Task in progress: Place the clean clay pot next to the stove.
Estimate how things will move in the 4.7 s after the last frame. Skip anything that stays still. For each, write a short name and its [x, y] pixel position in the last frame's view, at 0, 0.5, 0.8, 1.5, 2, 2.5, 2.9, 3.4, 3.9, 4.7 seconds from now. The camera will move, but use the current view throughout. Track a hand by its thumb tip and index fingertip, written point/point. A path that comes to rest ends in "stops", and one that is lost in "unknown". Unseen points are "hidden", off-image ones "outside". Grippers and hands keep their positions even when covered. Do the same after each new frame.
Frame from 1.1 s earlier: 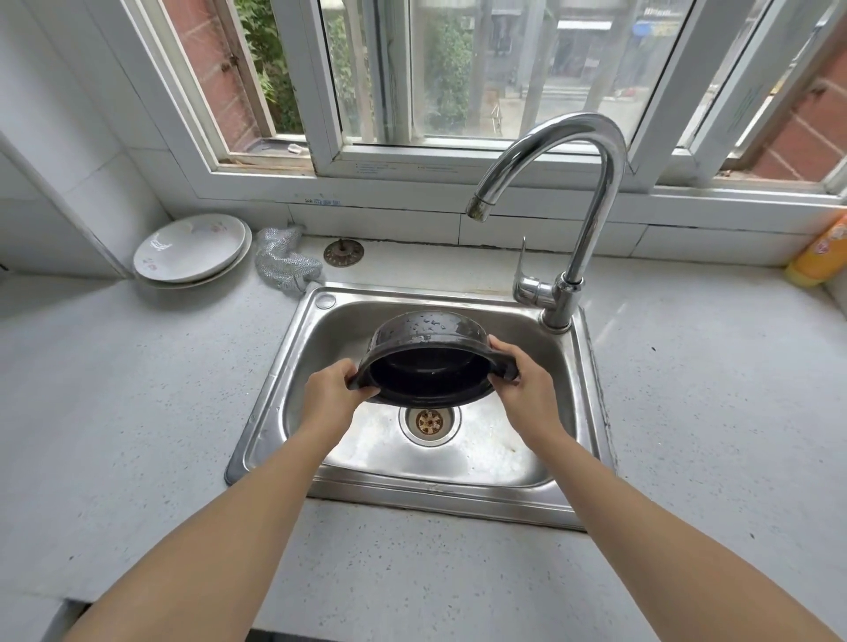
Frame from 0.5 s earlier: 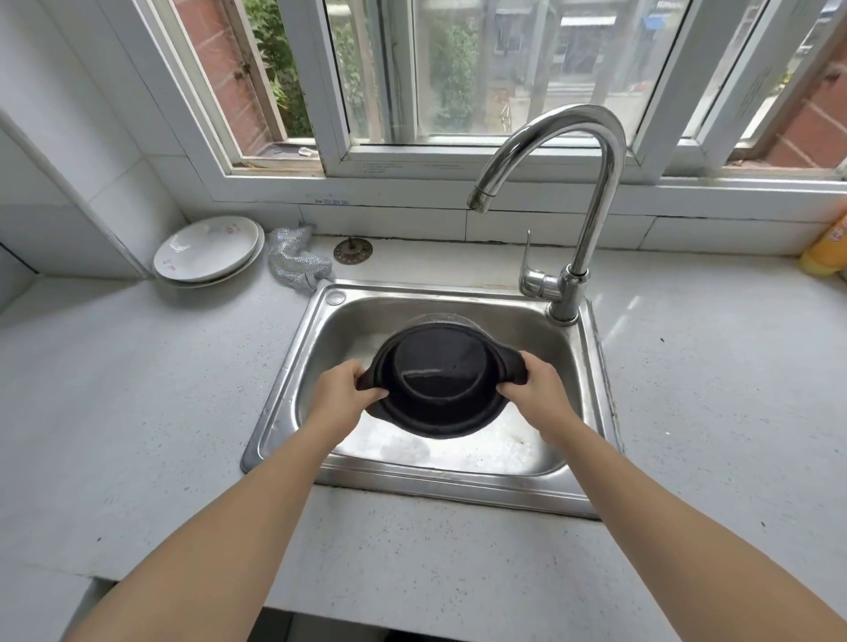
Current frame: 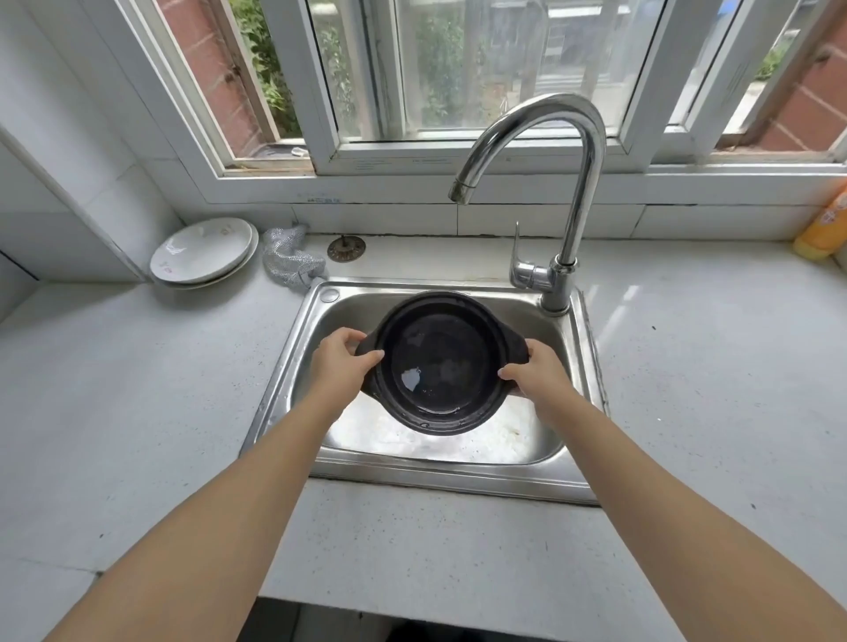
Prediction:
black two-handled clay pot: [439, 363] [472, 380] [511, 423] outside hidden hidden hidden hidden outside outside
left hand: [382, 349]/[366, 335] [414, 350]/[407, 343] [458, 371]/[454, 358] outside unknown
right hand: [505, 375]/[497, 356] [539, 400]/[549, 370] [590, 473]/[599, 440] outside unknown

